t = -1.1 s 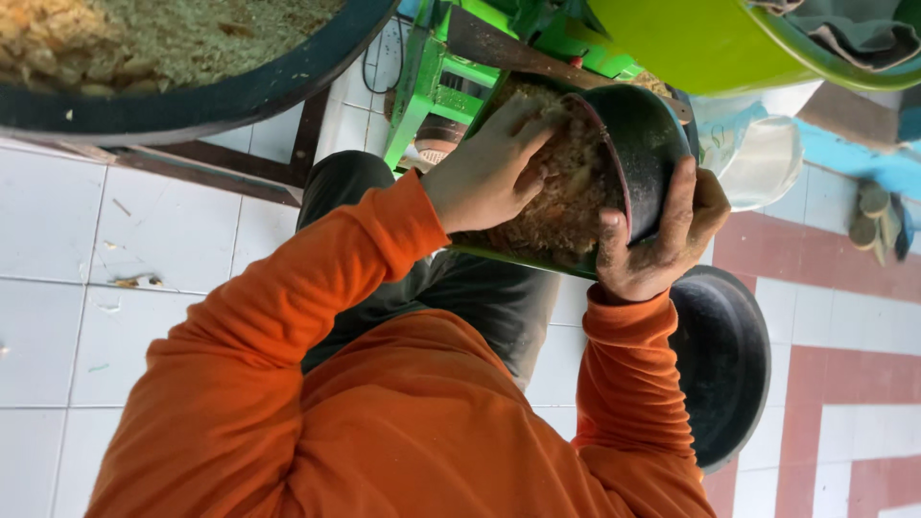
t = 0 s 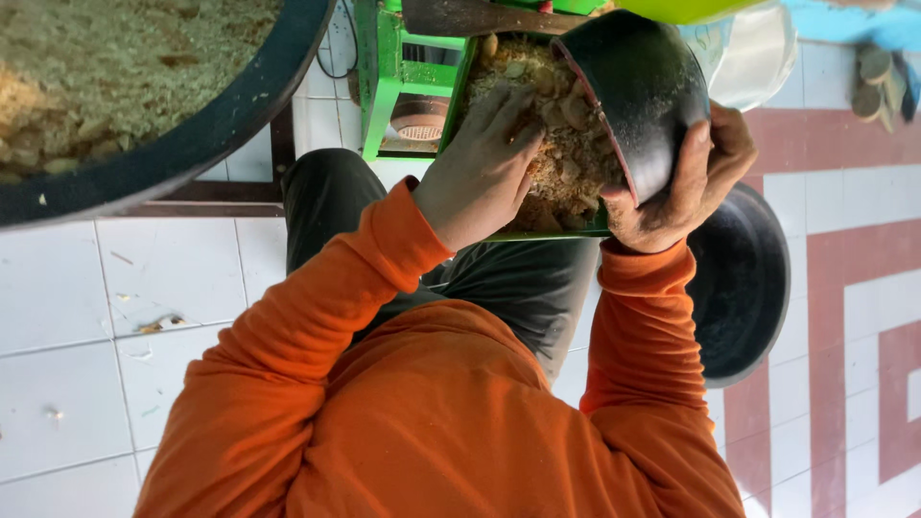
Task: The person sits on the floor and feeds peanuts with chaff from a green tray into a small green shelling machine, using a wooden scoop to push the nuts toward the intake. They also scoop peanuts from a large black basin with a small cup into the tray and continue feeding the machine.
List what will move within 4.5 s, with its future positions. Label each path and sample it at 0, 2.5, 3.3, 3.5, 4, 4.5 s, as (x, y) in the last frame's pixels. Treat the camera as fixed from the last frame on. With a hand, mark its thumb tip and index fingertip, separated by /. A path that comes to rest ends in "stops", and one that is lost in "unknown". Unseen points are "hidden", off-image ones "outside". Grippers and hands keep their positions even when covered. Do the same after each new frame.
dark maroon plastic bowl: (636, 101) hidden outside stops
long wooden spatula: (535, 20) (535, 20) (535, 20) (565, 17) (750, 106) (748, 166)
right hand: (599, 198)/(701, 123) (522, 206)/(492, 154) (681, 42)/(659, 36) (711, 35)/(708, 19) (814, 142)/(844, 140) (763, 191)/(803, 199)

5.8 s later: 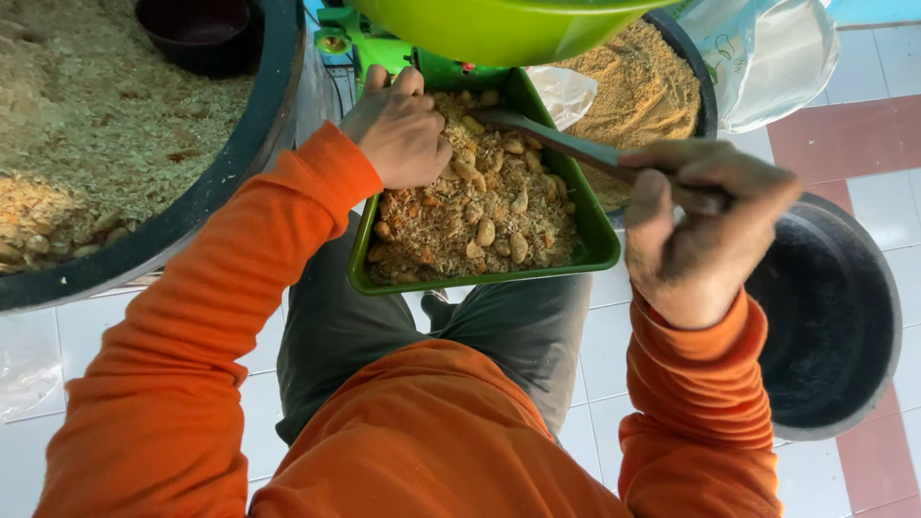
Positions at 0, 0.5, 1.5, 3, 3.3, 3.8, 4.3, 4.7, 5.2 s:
long wooden spatula: (593, 155) (571, 143) (543, 135) (571, 127) (536, 156) (539, 144) (555, 177) (496, 161) (523, 145)
left hand: (440, 144)/(400, 154) (444, 149)/(408, 162) (436, 164)/(422, 153) (436, 172)/(450, 133) (439, 175)/(447, 136) (437, 174)/(444, 140) (437, 178)/(442, 145) (433, 177)/(440, 150) (435, 178)/(447, 143)
right hand: (649, 168)/(696, 176) (610, 169)/(656, 165) (589, 192)/(627, 189) (639, 175)/(695, 177) (605, 216)/(656, 225) (621, 180)/(676, 183) (623, 211)/(669, 217) (544, 220)/(582, 221) (586, 210)/(621, 213)

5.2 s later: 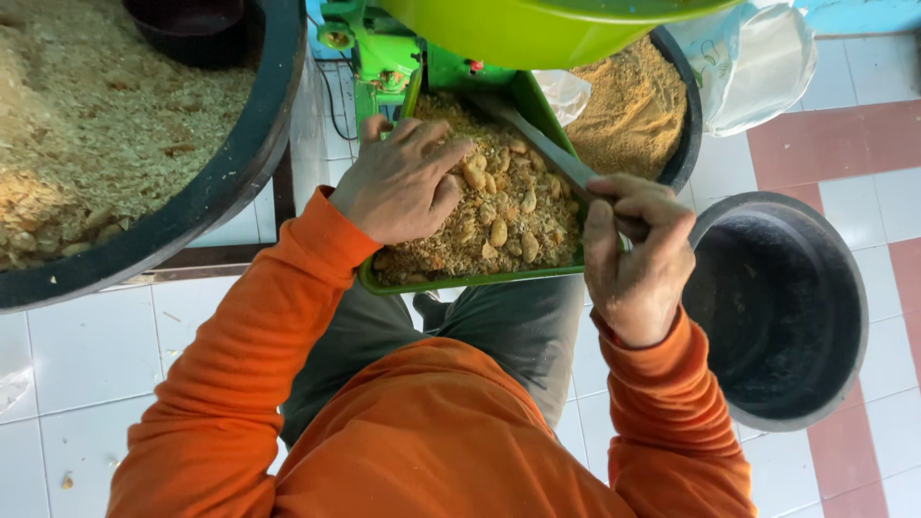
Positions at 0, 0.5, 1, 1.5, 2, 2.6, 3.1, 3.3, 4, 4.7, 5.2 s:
long wooden spatula: (557, 157) (665, 201) (575, 197) (657, 201) (550, 179) (556, 165) (618, 205) (598, 185) (585, 197) (547, 194) (513, 171)
left hand: (448, 181)/(460, 145) (461, 164)/(444, 156) (463, 175)/(464, 169) (463, 103)/(467, 104) (410, 143)/(422, 144) (421, 201)/(422, 180) (428, 181)/(438, 164) (428, 155)/(435, 142) (451, 103)/(448, 102) (453, 182)/(440, 164) (446, 183)/(436, 164)
right hand: (606, 218)/(641, 221) (753, 223)/(803, 224) (614, 230)/(650, 227) (736, 245)/(788, 251) (593, 236)/(628, 239) (596, 229)/(628, 233) (698, 277)/(747, 279) (666, 229)/(702, 232) (662, 255)/(701, 268) (599, 246)/(627, 253) (547, 229)/(573, 231)

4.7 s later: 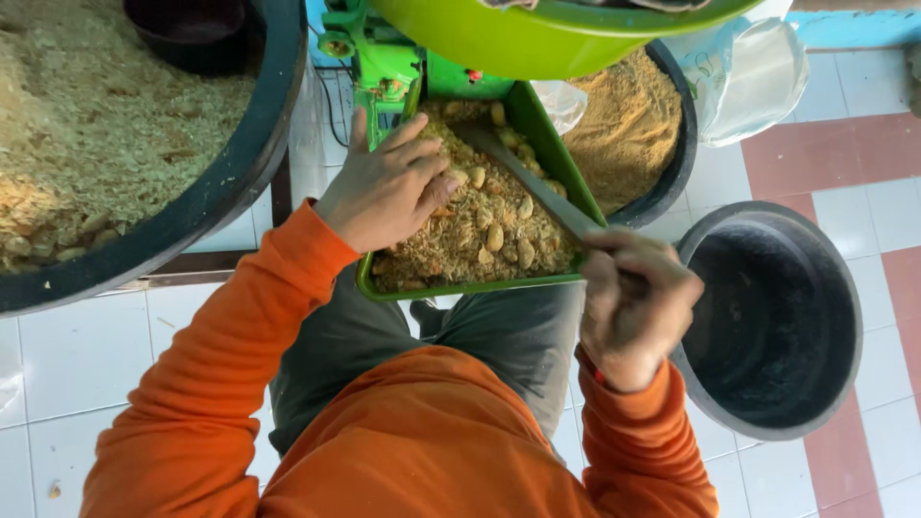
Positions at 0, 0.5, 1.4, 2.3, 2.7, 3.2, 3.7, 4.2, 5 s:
long wooden spatula: (544, 194) (510, 172) (539, 194) (528, 175) (587, 220) (524, 178) (610, 219) (617, 223) (638, 232)
left hand: (451, 185)/(438, 168) (444, 186)/(434, 168) (441, 188)/(435, 166) (448, 195)/(447, 185) (435, 125)/(429, 135) (429, 185)/(430, 176) (455, 207)/(474, 202) (469, 196)/(467, 191) (483, 184)/(478, 178)
right hand: (596, 246)/(624, 253) (545, 229)/(571, 231) (579, 253)/(610, 257) (562, 232)/(580, 227) (681, 259)/(708, 267) (569, 231)/(589, 231) (709, 270)/(734, 280) (722, 280)/(743, 288) (738, 298)/(754, 301)

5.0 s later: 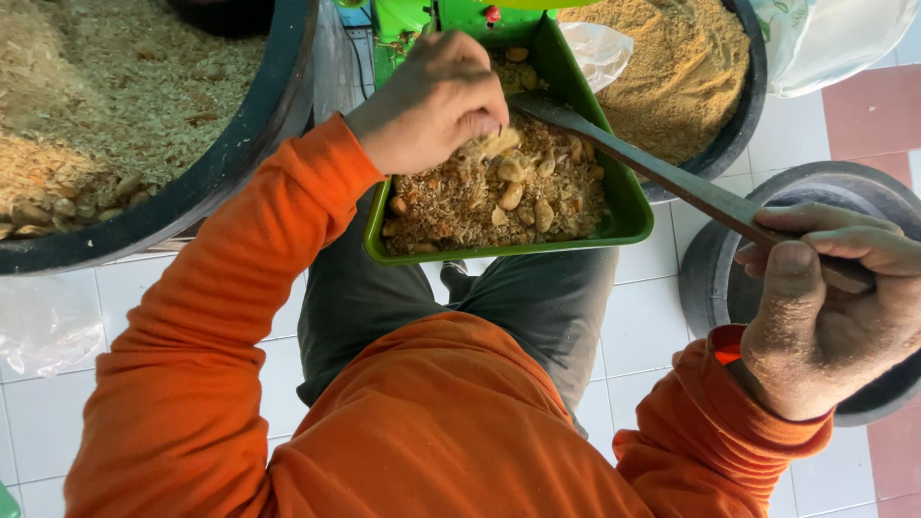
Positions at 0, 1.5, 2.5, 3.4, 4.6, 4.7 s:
long wooden spatula: (673, 180) (652, 178) stops
left hand: (501, 132)/(494, 125) (447, 120)/(439, 122) (441, 125)/(440, 133) (449, 134)/(455, 128) (438, 95)/(429, 103) (443, 87)/(434, 95)
right hand: (792, 255)/(813, 260) (773, 254)/(793, 259) (766, 250)/(795, 256) (779, 255)/(799, 262) stops

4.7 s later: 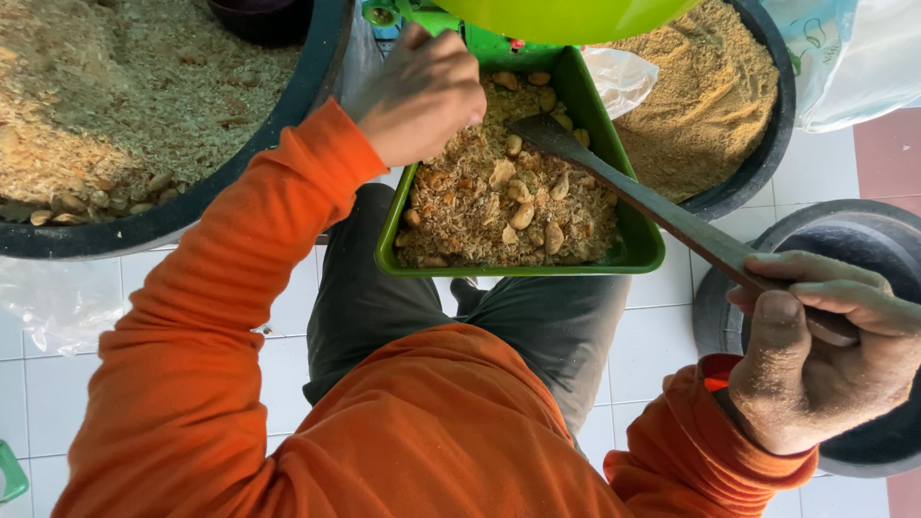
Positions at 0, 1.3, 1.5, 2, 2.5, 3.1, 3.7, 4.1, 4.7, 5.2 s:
long wooden spatula: (665, 211) (563, 160) (596, 209) (530, 204) (523, 197) (587, 177) (634, 216) (530, 182) (612, 184) (561, 189)
left hand: (465, 109)/(457, 116) (274, 402)/(267, 415) (289, 305)/(281, 290) (410, 216)/(413, 192) (416, 201)/(422, 181) (445, 138)/(433, 142) (493, 82)/(486, 79) (423, 186)/(416, 172) (408, 215)/(405, 215) (408, 222)/(399, 221)
right hand: (779, 298)/(802, 308) (623, 230)/(648, 233) (699, 259)/(736, 264) (574, 258)/(602, 265) (548, 262)/(566, 263) (648, 251)/(664, 256) (718, 292)/(744, 300) (574, 243)/(586, 244) (689, 245)/(709, 245) (621, 234)/(633, 233)

